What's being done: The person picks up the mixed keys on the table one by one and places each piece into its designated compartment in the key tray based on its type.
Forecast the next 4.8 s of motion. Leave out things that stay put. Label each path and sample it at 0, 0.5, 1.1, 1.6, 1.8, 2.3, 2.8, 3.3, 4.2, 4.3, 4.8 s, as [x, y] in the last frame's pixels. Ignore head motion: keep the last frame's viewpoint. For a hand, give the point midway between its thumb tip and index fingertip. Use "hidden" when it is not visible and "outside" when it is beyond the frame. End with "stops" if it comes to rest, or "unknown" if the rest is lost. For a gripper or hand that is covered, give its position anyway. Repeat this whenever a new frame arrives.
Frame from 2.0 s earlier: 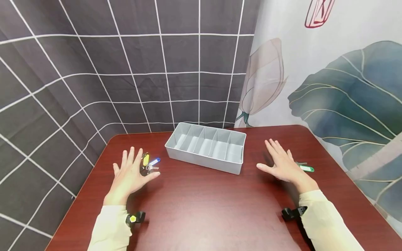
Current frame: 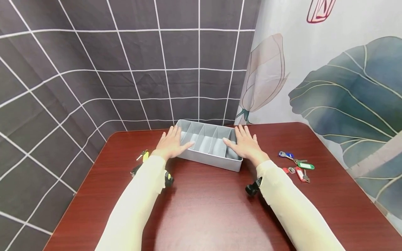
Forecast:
gray five-compartment tray: [205, 145] [205, 144] [206, 145] [207, 147] [208, 148] [207, 152] [207, 158] [207, 162] [208, 167] stops

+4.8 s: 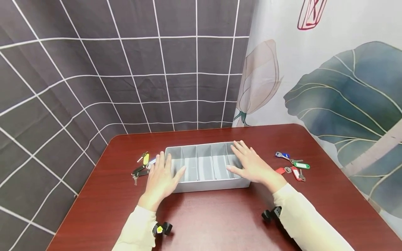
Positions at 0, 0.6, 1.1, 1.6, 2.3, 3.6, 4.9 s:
left hand: [179, 161] [180, 162] [179, 162] [166, 158] [132, 163] [137, 171] [134, 170]

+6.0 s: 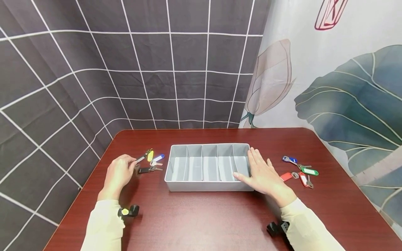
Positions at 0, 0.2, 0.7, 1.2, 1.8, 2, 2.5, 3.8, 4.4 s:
key with black tag: [140, 160] [140, 159] [143, 157] [149, 155] [159, 153] [162, 153] [170, 153] [179, 156] [177, 159]
left hand: [136, 162] [137, 161] [140, 160] [146, 158] [155, 155] [159, 154] [167, 156] [179, 157] [176, 160]

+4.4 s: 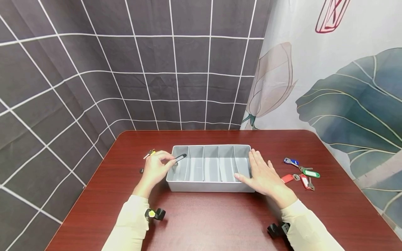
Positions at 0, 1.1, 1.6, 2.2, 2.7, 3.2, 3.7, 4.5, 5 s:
key with black tag: [178, 159] [179, 170] stops
left hand: [177, 160] [174, 160] [166, 158] [147, 160] [140, 165] [143, 169] [146, 170] stops

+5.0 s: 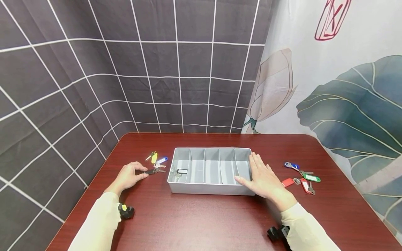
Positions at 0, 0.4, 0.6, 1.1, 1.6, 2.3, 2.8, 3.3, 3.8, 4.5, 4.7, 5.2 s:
key with black tag: [153, 172] [152, 172] [151, 173] [149, 173] [149, 170] [152, 168] [153, 166] [154, 165] [159, 160] [167, 158] [171, 159] [174, 163]
left hand: [149, 174] [148, 176] [147, 177] [145, 174] [146, 173] [149, 171] [150, 171] [152, 168] [156, 164] [166, 161] [169, 162] [173, 166]

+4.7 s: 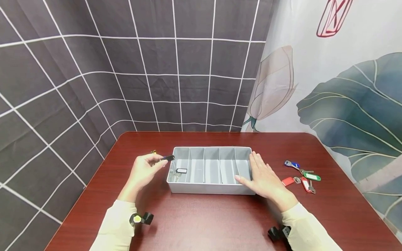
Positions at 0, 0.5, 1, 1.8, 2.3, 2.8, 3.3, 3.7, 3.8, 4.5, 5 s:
key with black tag: [170, 158] [174, 163] [177, 167] [178, 170] [179, 180] stops
left hand: [168, 161] [172, 165] [175, 168] [177, 170] [177, 169] [172, 165] [162, 160] [155, 160] [154, 160] [153, 164] [150, 160]

